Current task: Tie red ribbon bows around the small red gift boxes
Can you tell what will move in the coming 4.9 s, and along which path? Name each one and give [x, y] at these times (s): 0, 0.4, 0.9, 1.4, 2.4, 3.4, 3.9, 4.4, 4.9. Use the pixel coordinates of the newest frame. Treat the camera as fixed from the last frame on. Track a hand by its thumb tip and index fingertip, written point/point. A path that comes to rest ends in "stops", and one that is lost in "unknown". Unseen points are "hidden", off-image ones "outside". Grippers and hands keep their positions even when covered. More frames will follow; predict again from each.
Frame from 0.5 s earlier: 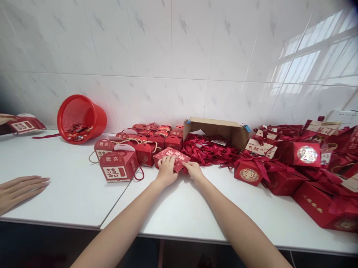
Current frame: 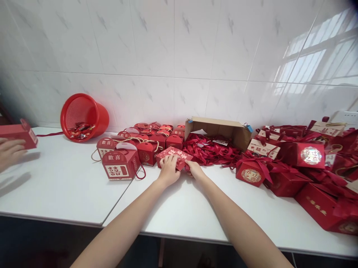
red gift box with gold floral print: [175, 158] [175, 158] [175, 158] [180, 158] [175, 152] [274, 146] outside outside hidden
left hand: [177, 170]/[181, 160] [177, 170]/[181, 160] [177, 170]/[182, 161] [170, 169]/[168, 150] [174, 156]/[170, 152] [181, 154]/[181, 158] [180, 154]/[179, 155] [180, 155]/[177, 152] [182, 158]/[178, 153]
right hand: [184, 159]/[188, 167] [183, 159]/[185, 167] [182, 159]/[185, 166] [184, 156]/[188, 164] [193, 154]/[192, 160] unknown

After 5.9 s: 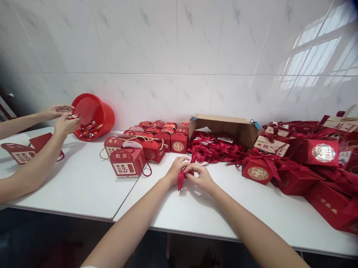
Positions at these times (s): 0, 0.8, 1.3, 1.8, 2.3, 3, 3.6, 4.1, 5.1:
small red box with gold emblem and rope handles: [153, 151] [153, 151] [153, 151] [153, 151] [155, 148] [156, 149] [161, 152] [198, 174] [186, 172]
red satin ribbon: [182, 176] [194, 165] [213, 164] [212, 165] [213, 164] [217, 166] [217, 166] [220, 166] [208, 166]
red satin ribbon: hidden [186, 178] [185, 182] [203, 203] stops
left hand: [189, 173]/[193, 168] [169, 153]/[172, 154] [169, 159]/[168, 150] [162, 157]/[164, 150] [162, 157]/[162, 148] [165, 156]/[163, 159] [168, 154]/[169, 160] [178, 153]/[177, 159] [181, 156]/[182, 157]
right hand: [188, 173]/[185, 173] [196, 163]/[199, 169] [233, 156]/[230, 150] [219, 154]/[222, 149] [218, 153]/[217, 151] [222, 150]/[219, 153] [225, 150]/[219, 154] [218, 149]/[212, 152] [201, 158]/[206, 149]

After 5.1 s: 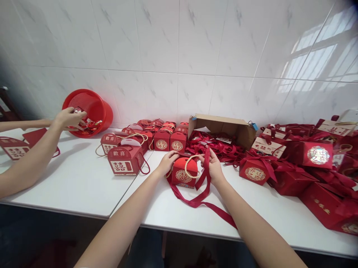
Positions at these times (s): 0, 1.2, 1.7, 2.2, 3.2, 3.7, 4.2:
small red box with gold emblem and rope handles: [185, 171] [179, 160] [182, 158] [182, 159] [180, 160] stops
red satin ribbon: [206, 165] [212, 173] [191, 170] [193, 167] [199, 155] [204, 152] [207, 164]
left hand: [180, 155]/[181, 155] [168, 150]/[168, 150] [187, 163]/[186, 159] [187, 164]/[189, 161] [172, 154]/[173, 159] [155, 145]/[160, 145] [161, 144]/[163, 146]
right hand: [200, 158]/[205, 148] [219, 158]/[220, 153] [192, 166]/[186, 160] [192, 164]/[192, 156] [218, 148]/[217, 155] [242, 150]/[241, 154] [244, 150]/[243, 150]

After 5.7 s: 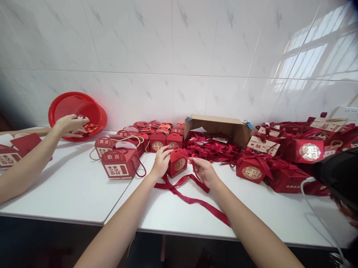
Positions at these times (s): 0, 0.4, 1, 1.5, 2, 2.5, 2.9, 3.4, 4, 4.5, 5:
left hand: [169, 154]/[176, 151] [172, 155]/[178, 150] [173, 157]/[180, 150] [173, 157]/[180, 150] [173, 157]/[180, 150] [174, 157]/[181, 150] [176, 157]/[181, 151] [176, 156]/[180, 151] [177, 155]/[180, 153] [178, 155]/[181, 153] [179, 155]/[183, 154]

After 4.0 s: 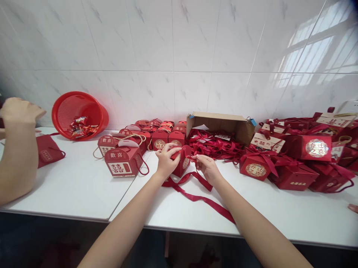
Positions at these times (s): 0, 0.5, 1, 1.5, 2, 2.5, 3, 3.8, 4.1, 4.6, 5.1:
red satin ribbon: [197, 173] [198, 173] [198, 173] [198, 172] [194, 179] [197, 176] [200, 174] [199, 164] stops
left hand: [180, 153]/[182, 150] [180, 152]/[183, 150] [181, 153]/[185, 152] [182, 153]/[186, 152] [181, 154]/[188, 153] [182, 156]/[190, 154] [182, 156]/[190, 154] [181, 155]/[188, 150] [182, 155]/[189, 150] [183, 157]/[191, 148] [184, 157]/[190, 151]
right hand: [197, 156]/[193, 158] [197, 155]/[193, 158] [198, 155]/[194, 158] [197, 154]/[196, 159] [194, 154]/[190, 162] [193, 157]/[191, 159] [197, 155]/[198, 153] [200, 152]/[203, 153] [197, 155]/[199, 155] stops

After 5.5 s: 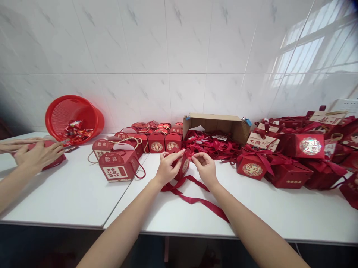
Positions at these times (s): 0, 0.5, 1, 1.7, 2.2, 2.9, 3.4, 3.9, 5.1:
red satin ribbon: [193, 165] [192, 171] [192, 173] [191, 174] [190, 176] [190, 176] [190, 177] [192, 176] [197, 177]
left hand: [180, 160]/[186, 151] [181, 159]/[185, 153] [180, 160]/[185, 151] [181, 160]/[186, 150] [182, 161]/[187, 149] [182, 161]/[185, 153] [182, 160]/[186, 153] [184, 161]/[188, 155] [192, 171]/[190, 149]
right hand: [192, 157]/[194, 157] [192, 158]/[189, 155] [192, 159]/[188, 155] [192, 159]/[187, 155] [191, 163]/[185, 161] [189, 164]/[185, 163] [189, 164]/[185, 163] [194, 160]/[190, 154] [193, 156]/[191, 158]

